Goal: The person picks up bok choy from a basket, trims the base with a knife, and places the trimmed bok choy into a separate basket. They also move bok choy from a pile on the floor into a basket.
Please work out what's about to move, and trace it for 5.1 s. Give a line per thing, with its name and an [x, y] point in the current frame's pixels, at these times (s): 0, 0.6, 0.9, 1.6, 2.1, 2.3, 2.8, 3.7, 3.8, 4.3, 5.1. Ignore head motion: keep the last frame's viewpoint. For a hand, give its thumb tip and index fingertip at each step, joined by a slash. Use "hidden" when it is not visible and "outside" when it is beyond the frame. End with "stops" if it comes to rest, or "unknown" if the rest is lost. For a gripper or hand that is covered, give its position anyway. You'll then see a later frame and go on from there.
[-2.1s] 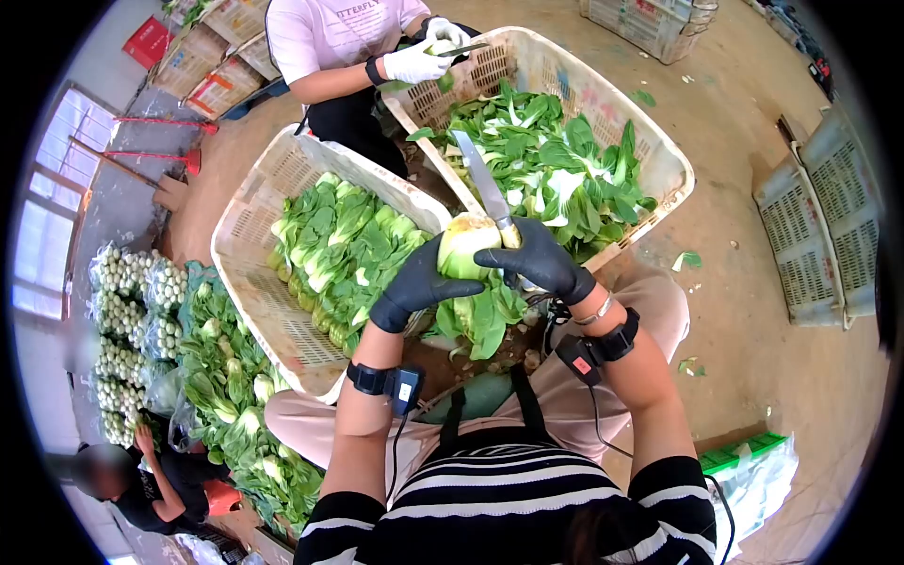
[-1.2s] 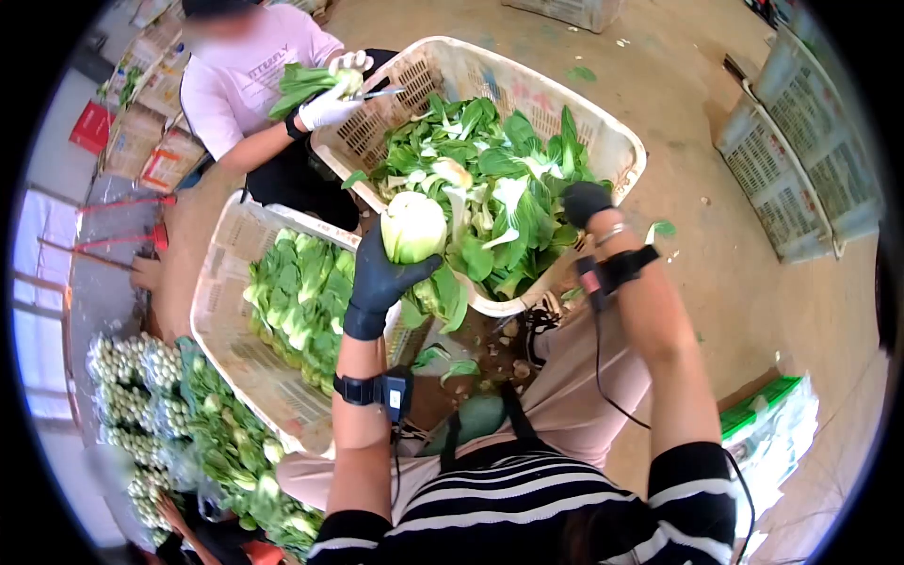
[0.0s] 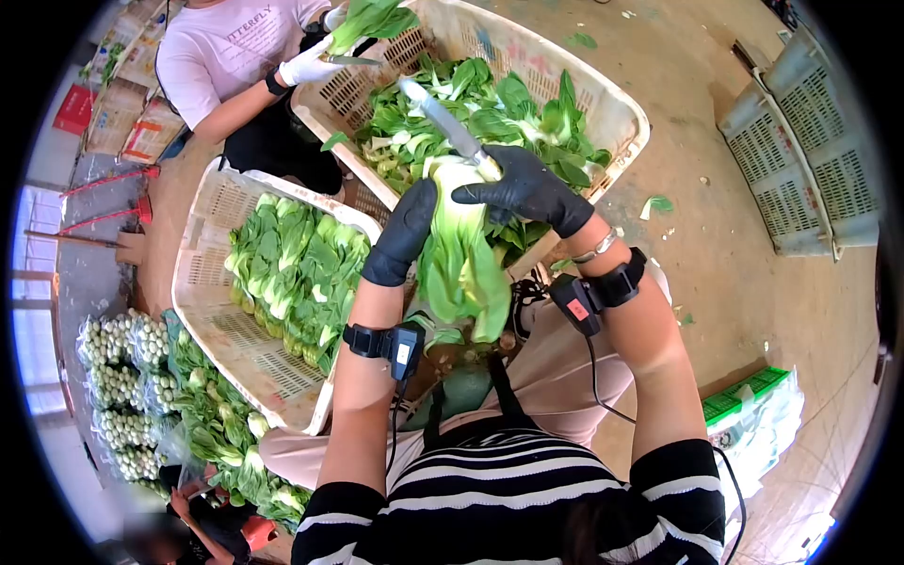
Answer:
knife with wooden handle: [455, 131] [497, 101] [450, 157] [532, 83] [478, 128] [451, 159] [358, 234] [401, 181] [396, 177] [381, 186] [419, 176]
bok choy head: [460, 237] [494, 222] [429, 216] [418, 227] [335, 292] [330, 310] [374, 317] [232, 474] [253, 496] hidden hidden
bok choy head: hidden hidden hidden hidden hidden hidden hidden hidden hidden [255, 323] [273, 273]
left hand: [438, 177]/[460, 172] [476, 182]/[483, 152] [420, 186]/[413, 165] [369, 198]/[386, 186] [304, 256]/[339, 212] [304, 290]/[339, 235] [376, 341]/[357, 252] [230, 510]/[215, 481] [248, 525]/[237, 503] [233, 488]/[232, 480] [286, 294]/[273, 292]
right hand: [458, 194]/[466, 173] [496, 168]/[497, 137] [463, 205]/[477, 179] [539, 129]/[545, 122] [494, 167]/[502, 152] [474, 191]/[476, 173] [384, 283]/[378, 255] [422, 221]/[418, 198] [421, 217]/[416, 196] [395, 225]/[396, 209] [427, 214]/[427, 195]

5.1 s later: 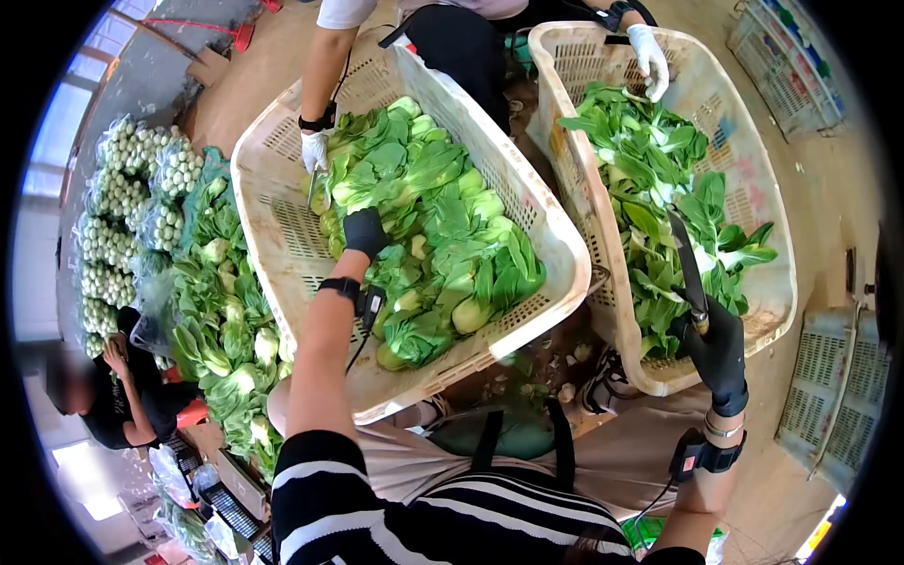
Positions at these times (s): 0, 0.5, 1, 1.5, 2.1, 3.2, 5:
knife with wooden handle: [691, 277] [601, 314] [666, 300] [646, 337] [745, 298] [736, 309] [359, 424]
bok choy head: [384, 198] [498, 282] [624, 363] [645, 334] [678, 332] [675, 408] [337, 448]
left hand: [386, 229]/[371, 217] [472, 303]/[511, 276] [619, 365]/[655, 321] [646, 338]/[653, 294] [686, 336]/[692, 266] [690, 395]/[700, 337] [279, 427]/[311, 378]
right hand: [677, 321]/[682, 298] [581, 384]/[621, 302] [647, 369]/[649, 336] [666, 362]/[681, 356] [738, 321]/[744, 313] [709, 377]/[717, 339] [363, 466]/[374, 444]

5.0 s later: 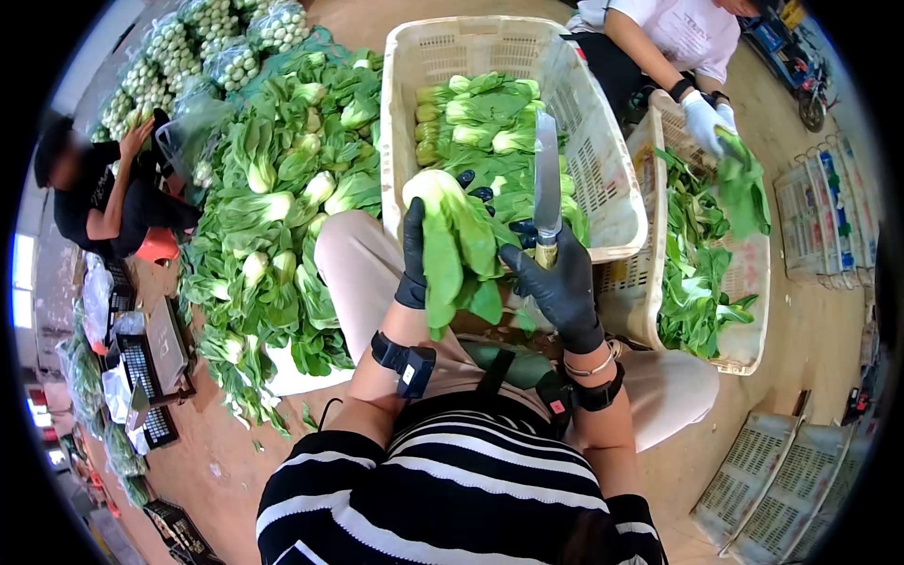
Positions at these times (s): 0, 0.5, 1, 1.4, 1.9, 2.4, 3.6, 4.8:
knife with wooden handle: [547, 195] [741, 222] [708, 263] [683, 245] [690, 248] [682, 210] [694, 270] [734, 273]
bok choy head: [452, 243] [305, 241] hidden hidden hidden hidden hidden hidden
bok choy head: hidden hidden hidden [486, 134] [482, 133] [634, 197] [694, 278] [698, 300]
left hand: [411, 193]/[463, 177] [261, 224]/[292, 201] [208, 205]/[206, 198] [468, 132]/[472, 128] [469, 138]/[471, 118] [614, 210]/[636, 153] [698, 298]/[706, 267] [721, 297]/[716, 276]
right hand: [515, 241]/[525, 232] [704, 239]/[719, 223] [699, 290]/[704, 284] [672, 261]/[685, 252] [684, 265]/[689, 256] [658, 233]/[686, 198] [703, 302]/[709, 300] [729, 305]/[728, 289]

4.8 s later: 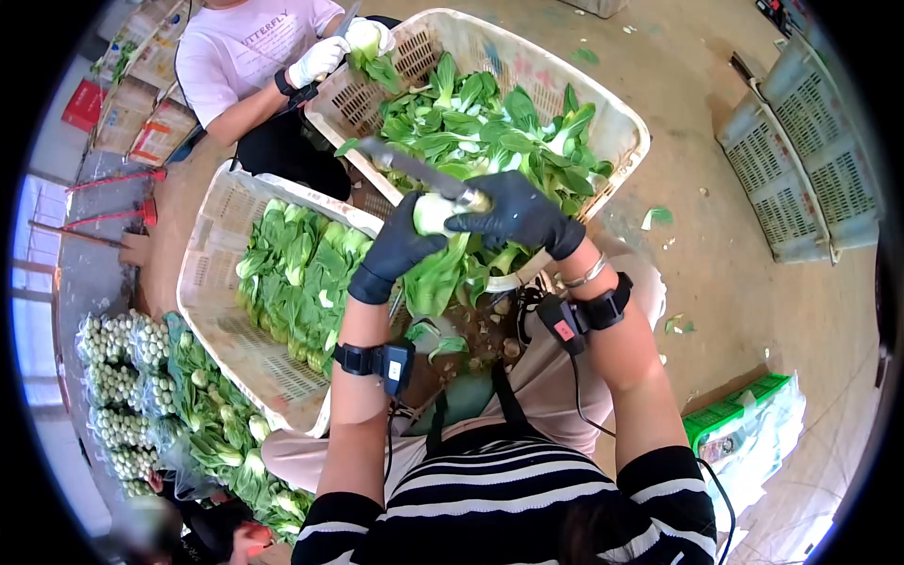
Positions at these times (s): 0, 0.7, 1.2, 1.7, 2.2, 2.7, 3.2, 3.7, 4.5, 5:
knife with wooden handle: [429, 178] [461, 151] [452, 172] [505, 145] [443, 184] [419, 230] [477, 154] [400, 190] [310, 360] [348, 332]
bok choy head: [438, 247] [463, 270] [470, 263] [433, 281] [427, 278] [443, 319] [403, 337] [287, 421] [346, 407] [362, 382]
left hand: [435, 226]/[441, 190] [439, 195]/[467, 194] [465, 203]/[463, 190] [400, 211]/[436, 203] [404, 240]/[439, 232] [448, 294]/[460, 256] [375, 320]/[396, 273] [274, 391]/[293, 352] [342, 414]/[329, 362] [375, 400]/[370, 354]
right hand: [458, 212]/[457, 186] [470, 201]/[480, 194] [474, 224]/[474, 198] [515, 177]/[522, 139] [457, 227]/[464, 221] [451, 261]/[459, 253] [491, 192]/[500, 155] [419, 223]/[430, 201] [335, 395]/[327, 365] [378, 364]/[368, 340]

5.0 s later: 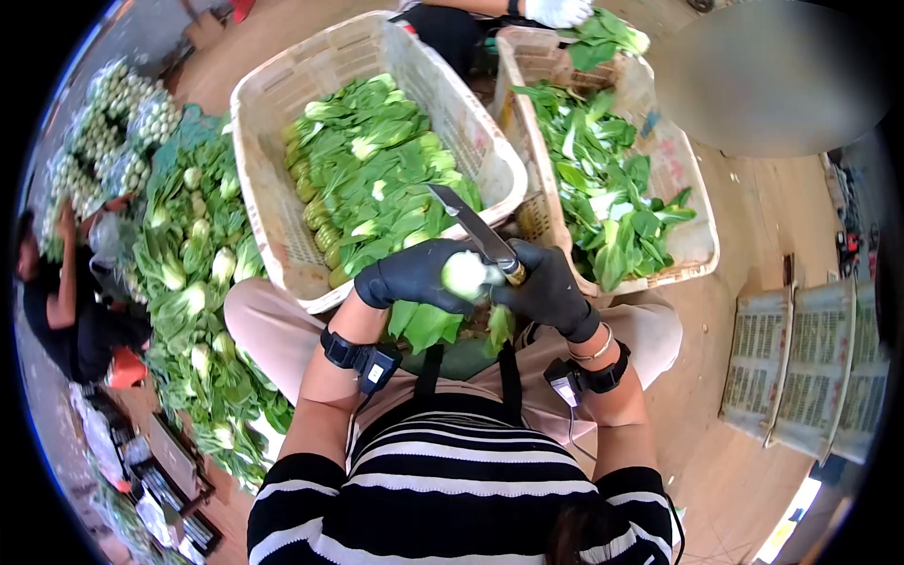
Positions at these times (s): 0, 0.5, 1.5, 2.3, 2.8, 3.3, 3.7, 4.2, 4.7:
knife with wooden handle: [482, 234] [583, 246] [647, 202] [621, 204] [603, 176] [566, 180] [558, 174] [573, 154] [589, 220]
bok choy head: [452, 288] [549, 236] [582, 247] [189, 322] hidden hidden hidden hidden hidden
bok choy head: hidden hidden hidden hidden [336, 185] [367, 129] [339, 124] [517, 176] [566, 258]
left hand: [469, 313]/[489, 268] [573, 257]/[562, 201] [607, 254]/[597, 215] [162, 322]/[166, 306] [160, 223]/[159, 209] [390, 144]/[369, 116] [351, 131]/[351, 139] [498, 188]/[539, 207] [578, 259]/[580, 215]
right hand: [491, 281]/[494, 254] [599, 249]/[608, 230] [637, 233]/[650, 222] [612, 229]/[623, 217] [600, 217]/[600, 214] [571, 202]/[578, 189] [557, 198]/[564, 186] [549, 202]/[586, 154] [602, 249]/[626, 210]

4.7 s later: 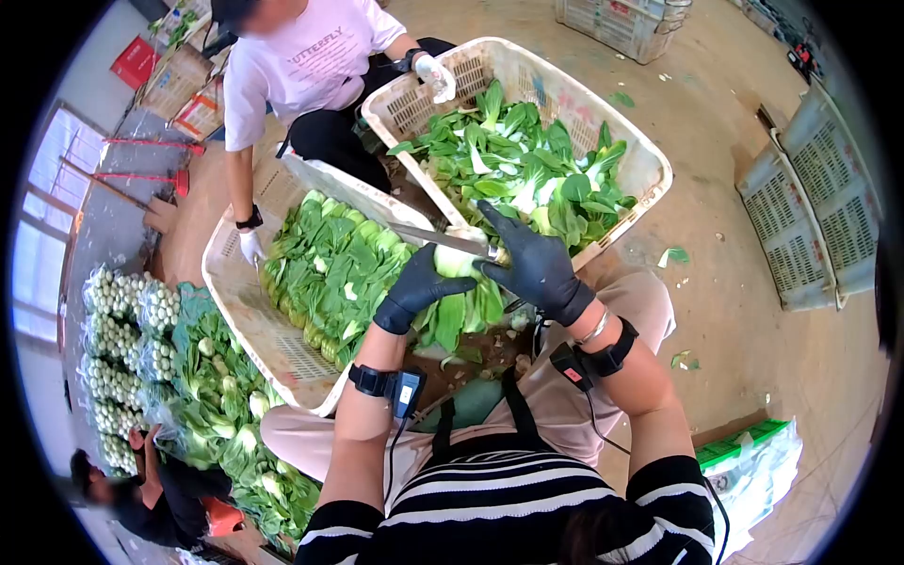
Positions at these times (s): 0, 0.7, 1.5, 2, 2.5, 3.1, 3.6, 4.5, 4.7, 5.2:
knife with wooden handle: [455, 243] [475, 225] [499, 199] [487, 219] [516, 175] [471, 214] [469, 220] [469, 231] [525, 173] [476, 246]
bok choy head: [460, 285] [483, 227] [498, 235] [499, 290] [466, 310] [474, 321] [466, 307] [469, 304] [480, 310] [481, 269]
left hand: [475, 279]/[466, 236] [498, 248]/[480, 205] [521, 253]/[484, 190] [506, 277]/[485, 226] [441, 264]/[472, 246] [456, 274]/[480, 269] [448, 267]/[455, 252] [488, 300]/[465, 252] [493, 320]/[482, 262] [505, 262]/[481, 231]
right hand: [487, 259]/[485, 210] [520, 227]/[524, 218] [500, 235]/[514, 194] [508, 252]/[524, 240] [519, 214]/[525, 182] [482, 250]/[484, 250] [480, 264]/[483, 249] [495, 272]/[503, 259] [534, 207]/[545, 180] [514, 256]/[519, 241]

